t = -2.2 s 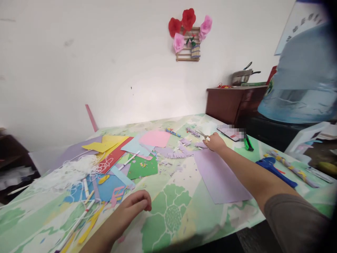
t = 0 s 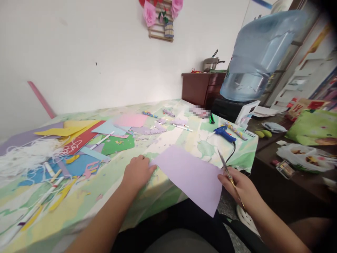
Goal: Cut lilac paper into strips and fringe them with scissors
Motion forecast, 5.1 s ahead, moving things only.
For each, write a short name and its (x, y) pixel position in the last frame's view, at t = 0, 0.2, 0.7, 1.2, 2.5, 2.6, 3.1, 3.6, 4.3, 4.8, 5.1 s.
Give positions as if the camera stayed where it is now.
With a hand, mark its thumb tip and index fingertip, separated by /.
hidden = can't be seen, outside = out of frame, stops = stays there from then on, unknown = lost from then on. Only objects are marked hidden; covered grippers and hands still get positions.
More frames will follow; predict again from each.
gold-handled scissors: (229, 176) (202, 169) (187, 159) hidden (150, 172) (151, 172) (152, 164) (172, 149) (209, 144) (166, 135) (182, 123)
large lilac paper sheet: (191, 176) (187, 175) (177, 174) (173, 177) (169, 175) (168, 175) (170, 176) (170, 176) (165, 157) (146, 166) (150, 133)
small lilac paper scrap: hidden hidden hidden hidden (132, 165) (132, 165) hidden hidden hidden (106, 168) (106, 168)
left hand: (156, 164)/(150, 167) (155, 163)/(151, 168) (138, 160)/(135, 165) (128, 166)/(129, 167) (128, 176)/(132, 170) (128, 176)/(132, 170) (113, 167)/(115, 165) (138, 160)/(137, 157) (141, 144)/(143, 148) (137, 134)/(138, 137) (103, 115)/(119, 121)
right hand: (217, 177)/(225, 184) (197, 170)/(208, 176) (185, 164)/(193, 166) unknown

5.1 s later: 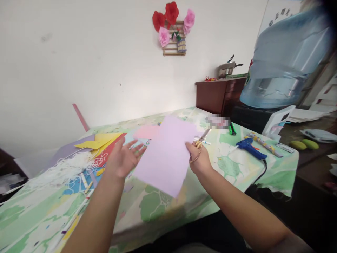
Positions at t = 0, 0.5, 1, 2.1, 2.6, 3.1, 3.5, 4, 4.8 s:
gold-handled scissors: (200, 142) (214, 145) (204, 146) (191, 169) (189, 171) (193, 173) (193, 173) (191, 175) (190, 176)
large lilac paper sheet: (168, 155) (178, 136) (154, 127) (140, 139) (148, 140) (154, 141) stops
left hand: (127, 138)/(140, 141) (193, 170)/(193, 152) (172, 135)/(174, 137) (173, 146)/(173, 149) (177, 153)/(176, 153) (181, 152)/(179, 155) stops
right hand: (187, 143)/(194, 149) (199, 140)/(204, 146) (193, 148)/(198, 155) (184, 169)/(186, 173) (182, 171)/(186, 175) (186, 171)/(188, 177) (186, 173)/(190, 179) (183, 175)/(189, 182) (182, 176)/(187, 183)

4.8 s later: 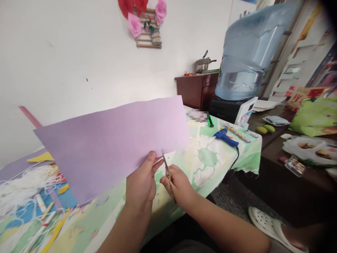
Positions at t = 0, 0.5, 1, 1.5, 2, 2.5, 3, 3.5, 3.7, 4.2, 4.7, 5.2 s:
gold-handled scissors: (168, 174) (203, 160) (203, 166) (229, 182) outside (213, 250) (209, 251) (205, 248) (205, 247) (203, 249) stops
large lilac paper sheet: (117, 144) (150, 138) (177, 166) (182, 176) (196, 192) (198, 191) (192, 189) (192, 190) (190, 189) stops
left hand: (155, 152)/(155, 155) (149, 156)/(150, 155) (163, 162)/(164, 160) (175, 190)/(178, 191) (193, 225)/(190, 224) (199, 228)/(198, 229) (196, 227)/(192, 227) (195, 224)/(192, 226) (194, 226)/(191, 228) (193, 227)/(190, 229) stops
right hand: (159, 176)/(167, 182) (197, 163)/(190, 166) (190, 174)/(184, 167) (217, 188)/(221, 196) outside outside outside outside outside outside outside outside

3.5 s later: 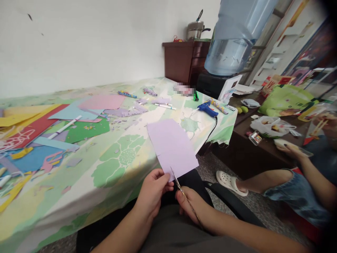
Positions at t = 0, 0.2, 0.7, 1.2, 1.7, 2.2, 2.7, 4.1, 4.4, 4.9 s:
large lilac paper sheet: (172, 148) (170, 147) (170, 148) (169, 148) (169, 148) (166, 149) (166, 149) (164, 147) (163, 148) (165, 150)
left hand: (172, 173)/(170, 175) (171, 174)/(169, 176) (170, 175)/(167, 177) (169, 176)/(166, 178) (170, 177)/(167, 177) (169, 175)/(166, 176) (168, 176)/(164, 178) (160, 163)/(162, 166) (162, 164)/(164, 167) (166, 169)/(166, 177)
right hand: (178, 192)/(179, 206) (179, 191)/(179, 207) (176, 195)/(178, 209) (177, 195)/(178, 211) (178, 195)/(178, 209) (174, 195)/(179, 212) (172, 197)/(180, 210) (172, 194)/(180, 204) (174, 190)/(174, 206) (172, 182)/(176, 203)

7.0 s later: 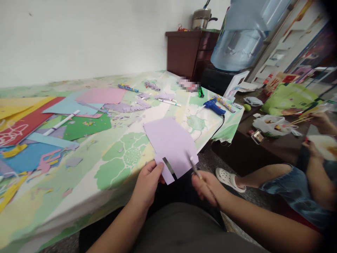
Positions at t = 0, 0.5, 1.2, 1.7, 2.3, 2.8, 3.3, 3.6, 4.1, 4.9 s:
gold-handled scissors: (196, 171) (209, 144) (175, 98) (126, 120) (124, 124) (125, 127) (125, 128) stops
large lilac paper sheet: (171, 145) (173, 144) (185, 100) (184, 112) stops
lilac paper strip: (165, 171) (162, 176) (110, 141) (102, 127) (107, 123) (109, 125) (110, 126) (109, 125) (109, 123) (112, 125)
left hand: (163, 164)/(167, 167) (162, 170)/(166, 170) (115, 130)/(118, 138) (107, 116)/(112, 119) (109, 123)/(116, 124) (113, 124)/(118, 132) (114, 126)/(119, 131) (113, 126)/(118, 129) (115, 125)/(119, 131) (115, 124)/(120, 127)
right hand: (192, 176)/(196, 186) (194, 149)/(201, 150) (169, 103)/(181, 109) (120, 130)/(133, 124) (119, 136)/(131, 128) (120, 137)/(131, 130) (120, 138)/(131, 132) (120, 139)/(133, 133) (122, 137)/(136, 133) (125, 138)/(135, 131)

